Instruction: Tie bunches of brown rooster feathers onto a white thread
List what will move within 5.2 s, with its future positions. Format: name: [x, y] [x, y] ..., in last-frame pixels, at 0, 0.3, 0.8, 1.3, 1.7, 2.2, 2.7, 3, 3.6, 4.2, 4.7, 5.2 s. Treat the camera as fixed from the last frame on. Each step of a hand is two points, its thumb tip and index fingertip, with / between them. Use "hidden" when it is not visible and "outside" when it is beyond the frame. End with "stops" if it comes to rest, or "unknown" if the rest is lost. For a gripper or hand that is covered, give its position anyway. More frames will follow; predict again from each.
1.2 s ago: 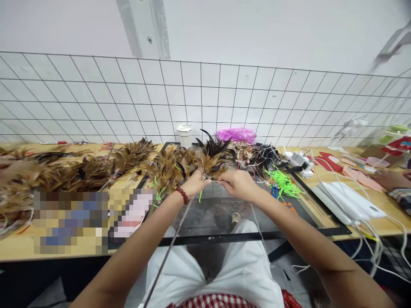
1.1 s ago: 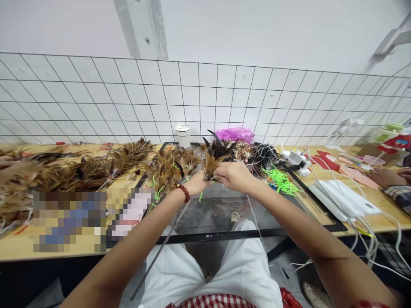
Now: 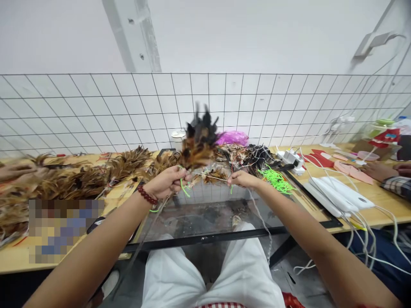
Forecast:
feather duster on a thin stick: [195, 152] [187, 154] [198, 160] [198, 160] [197, 160] [207, 162] [219, 179] [217, 179] [194, 130] [198, 147] [202, 153] [205, 153]
white thread: [254, 204] [246, 203] [222, 203] [222, 203] [222, 203] [243, 204] [240, 204] [242, 204] [246, 188] [223, 195] stops
small brown feather bunch: hidden hidden [228, 159] [204, 162] [203, 162] hidden hidden hidden hidden hidden hidden hidden
small brown feather bunch: hidden hidden hidden hidden hidden hidden hidden hidden hidden [222, 156] [211, 156] [207, 157]
left hand: [189, 172]/[186, 175] [187, 166]/[189, 169] [199, 170]/[202, 173] [198, 170]/[202, 177] [202, 172]/[202, 176] [208, 182]/[203, 180] [208, 189]/[210, 183] [205, 179]/[208, 174] [195, 144]/[191, 149] [197, 156]/[199, 160] [200, 163]/[202, 168] [203, 164]/[205, 169]
right hand: [228, 183]/[229, 186] [231, 192]/[232, 195] [223, 172]/[227, 174] [197, 172]/[201, 174] [203, 171]/[207, 172] [214, 170]/[213, 173] [208, 167]/[207, 168] [199, 166]/[198, 167] [228, 162]/[228, 166] [221, 166]/[220, 167] [212, 160]/[209, 159] [208, 164]/[204, 165]

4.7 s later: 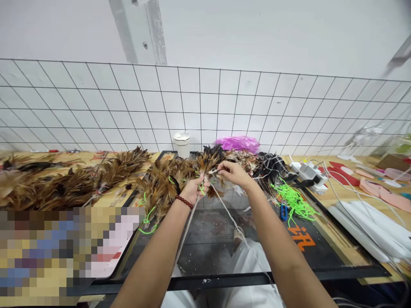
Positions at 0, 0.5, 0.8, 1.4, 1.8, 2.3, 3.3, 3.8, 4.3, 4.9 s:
feather duster on a thin stick: [208, 163] [212, 162] [213, 162] [215, 166] [216, 165] [230, 195] [208, 161] [210, 166] [214, 167] [216, 171]
white thread: [230, 216] [230, 216] [230, 216] [256, 230] [265, 237] [263, 231] [236, 229] [236, 229] [236, 229] [262, 237]
small brown feather bunch: hidden hidden hidden hidden hidden hidden [216, 183] [208, 176] [211, 175] hidden
left hand: [205, 174]/[207, 180] [209, 175]/[211, 181] [216, 180]/[210, 183] [220, 182]/[212, 185] [221, 191]/[219, 188] [215, 194]/[219, 185] [205, 175]/[208, 182] [208, 181]/[206, 189] [215, 186]/[212, 192] [223, 191]/[215, 194]
right hand: [220, 171]/[217, 170] [215, 176]/[210, 177] [214, 175]/[210, 174] [224, 183]/[222, 184] [220, 186]/[220, 185] [212, 178]/[211, 180] [213, 188]/[216, 188] [218, 182]/[212, 185] [215, 182]/[209, 183] [222, 187]/[220, 189]

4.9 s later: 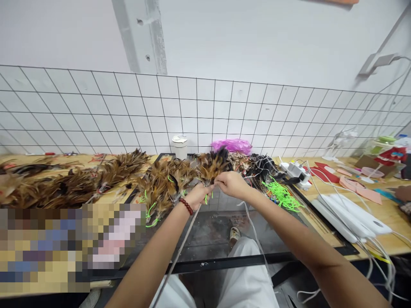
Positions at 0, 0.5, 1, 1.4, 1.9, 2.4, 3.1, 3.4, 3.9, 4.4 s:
feather duster on a thin stick: [212, 169] [224, 192] [226, 194] [227, 211] [202, 149] [197, 165] [204, 164] [200, 166] [201, 167] [195, 165]
white thread: [250, 221] [248, 217] [251, 216] [250, 218] [261, 216] [225, 220] [225, 220] [225, 220] [224, 221] [225, 227]
small brown feather bunch: hidden hidden hidden hidden [197, 188] [203, 181] [199, 170] [197, 173] hidden hidden
left hand: [218, 185]/[211, 189] [208, 195]/[211, 192] [208, 191]/[210, 188] [209, 199]/[211, 197] [199, 167]/[194, 169] [193, 177]/[197, 181] [201, 182]/[203, 188] [200, 183]/[198, 188] [198, 183]/[201, 187] [198, 177]/[196, 185]
right hand: [217, 182]/[215, 184] [212, 183]/[213, 182] [208, 180]/[210, 181] [211, 187]/[212, 186] [235, 197]/[236, 200] [205, 189]/[204, 190] [208, 180]/[204, 185] [207, 178]/[202, 178] [203, 184]/[200, 185] [204, 189]/[203, 191]

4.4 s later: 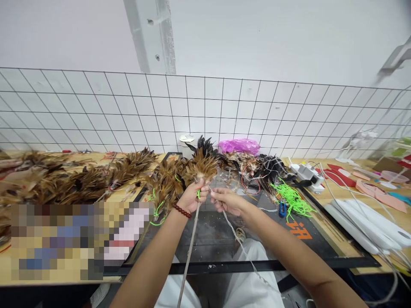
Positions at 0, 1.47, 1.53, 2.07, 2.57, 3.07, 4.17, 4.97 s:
feather duster on a thin stick: [203, 166] [231, 185] [234, 178] [227, 171] [225, 184] [197, 167] [187, 170] [190, 170]
white thread: [234, 231] [277, 222] [274, 225] [265, 220] [285, 205] [224, 233] stops
small brown feather bunch: hidden hidden hidden hidden hidden hidden [222, 180] [196, 179]
left hand: [206, 178]/[204, 187] [221, 203]/[221, 198] [222, 194]/[219, 193] [224, 184]/[215, 189] [221, 201]/[217, 208] [200, 182]/[204, 185] [189, 184]/[196, 182] [194, 183]/[197, 187]
right hand: [212, 191]/[211, 193] [239, 201]/[239, 204] [240, 204]/[240, 207] [247, 172]/[242, 179] [280, 158]/[283, 160] [278, 220]/[267, 200] [224, 176]/[225, 177] [197, 188]/[198, 191]

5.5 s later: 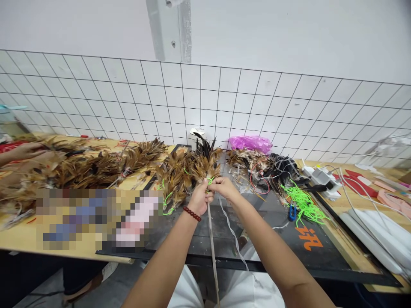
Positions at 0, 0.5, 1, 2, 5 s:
feather duster on a thin stick: [205, 164] [213, 161] [243, 207] [235, 204] [221, 126]
white thread: [231, 229] [233, 227] [267, 230] [262, 222] [235, 182]
left hand: [210, 176]/[211, 182] [219, 175]/[213, 182] [232, 211]/[227, 208] [216, 220]/[215, 221] [222, 138]/[223, 148]
right hand: [209, 187]/[212, 188] [220, 191]/[217, 190] [232, 197]/[229, 199] [256, 198]/[256, 197] unknown

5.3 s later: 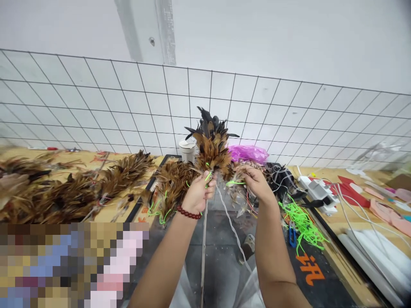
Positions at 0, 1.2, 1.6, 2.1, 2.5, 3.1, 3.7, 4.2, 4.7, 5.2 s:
feather duster on a thin stick: [211, 151] [209, 153] [216, 158] [256, 196] [258, 208] [207, 147] [185, 142] [188, 142] [206, 148] [211, 152]
white thread: [234, 229] [234, 229] [257, 233] [279, 239] [297, 235] [256, 209] [236, 245] stops
small brown feather bunch: [239, 175] hidden [218, 172] hidden hidden hidden hidden hidden hidden hidden
left hand: [213, 170]/[215, 178] [219, 174]/[213, 180] [217, 179]/[214, 182] [237, 200]/[235, 197] [237, 206]/[235, 205] [208, 168]/[212, 175] [188, 162]/[193, 170] [192, 163]/[195, 170] [205, 167]/[205, 176] [214, 175]/[211, 181]

